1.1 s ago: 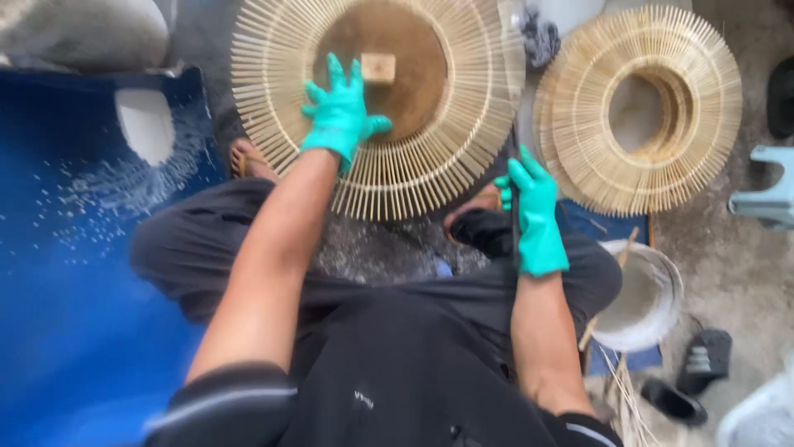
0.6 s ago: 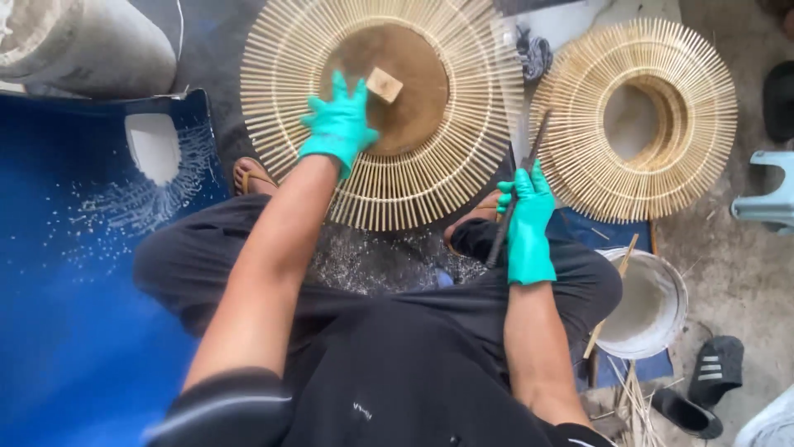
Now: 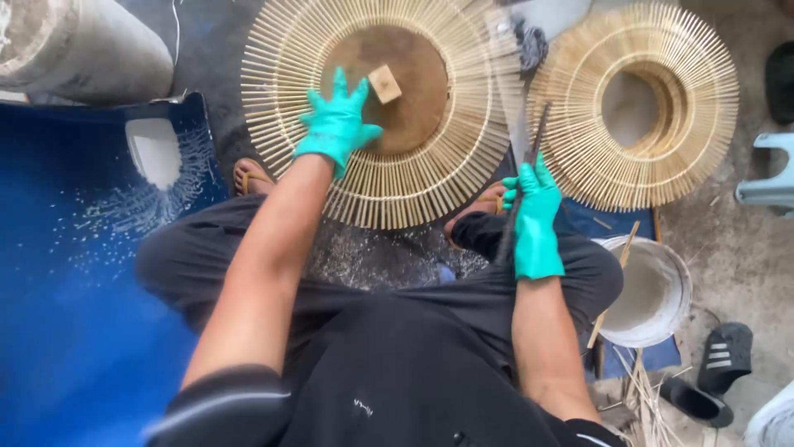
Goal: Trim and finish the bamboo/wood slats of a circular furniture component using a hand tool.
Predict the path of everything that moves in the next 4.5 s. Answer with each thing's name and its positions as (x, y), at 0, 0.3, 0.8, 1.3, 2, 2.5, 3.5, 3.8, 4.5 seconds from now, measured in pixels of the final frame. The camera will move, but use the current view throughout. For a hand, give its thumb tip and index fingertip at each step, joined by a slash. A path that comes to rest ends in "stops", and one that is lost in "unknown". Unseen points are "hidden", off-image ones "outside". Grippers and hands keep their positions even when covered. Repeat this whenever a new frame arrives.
round bamboo slat ring: (383, 87) (385, 79) (387, 80) (385, 76) (379, 83) (384, 90) (377, 84) (374, 76) (360, 79)
long dark-handled knife: (524, 181) (517, 178) (527, 186) (497, 210) (509, 215) (514, 188) (508, 191) (563, 117) (421, 4)
wooden turntable disc with center block: (385, 86) (386, 76) (388, 77) (387, 74) (382, 79) (386, 89) (384, 82) (388, 62) (388, 62)
left hand: (375, 138)/(367, 72) (382, 138)/(369, 73) (393, 131)/(372, 68) (399, 130)/(369, 70) (394, 131)/(360, 72) (387, 139)/(365, 76) (367, 144)/(346, 94) (290, 128)/(280, 124) (303, 134)/(303, 130)
right hand: (516, 166)/(523, 148) (526, 163)/(537, 146) (524, 168)/(531, 153) (507, 174)/(515, 160) (511, 176)/(513, 165) (511, 172)/(515, 156) (511, 175)/(513, 161) (542, 116)/(526, 121) (386, 28)/(393, 21)

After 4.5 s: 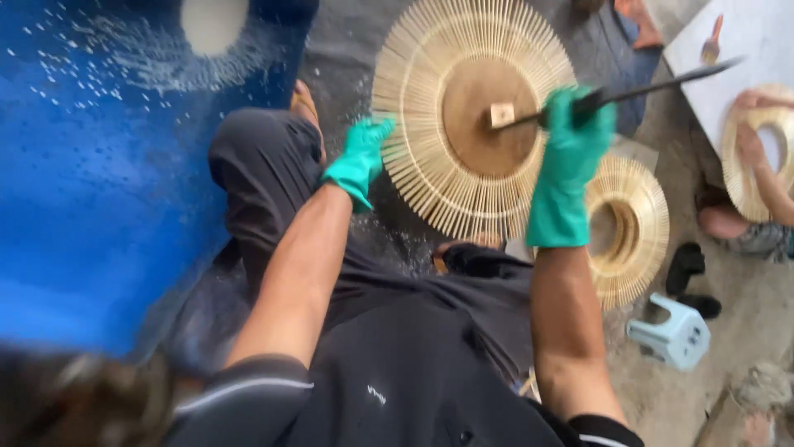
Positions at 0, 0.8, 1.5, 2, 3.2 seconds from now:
round bamboo slat ring: (481, 115) (492, 119) (520, 102) (595, 113) (659, 278)
long dark-handled knife: (602, 99) (569, 120) (552, 111) (780, 269) (542, 392)
left hand: (392, 127)/(391, 123) (391, 125)/(394, 120) (399, 114)/(405, 109) (429, 102)/(434, 104) (538, 180)/(532, 174)
right hand: (561, 98)/(570, 96) (541, 111)/(544, 109) (531, 112)/(540, 111) (739, 251)/(739, 255) (543, 382)/(532, 387)

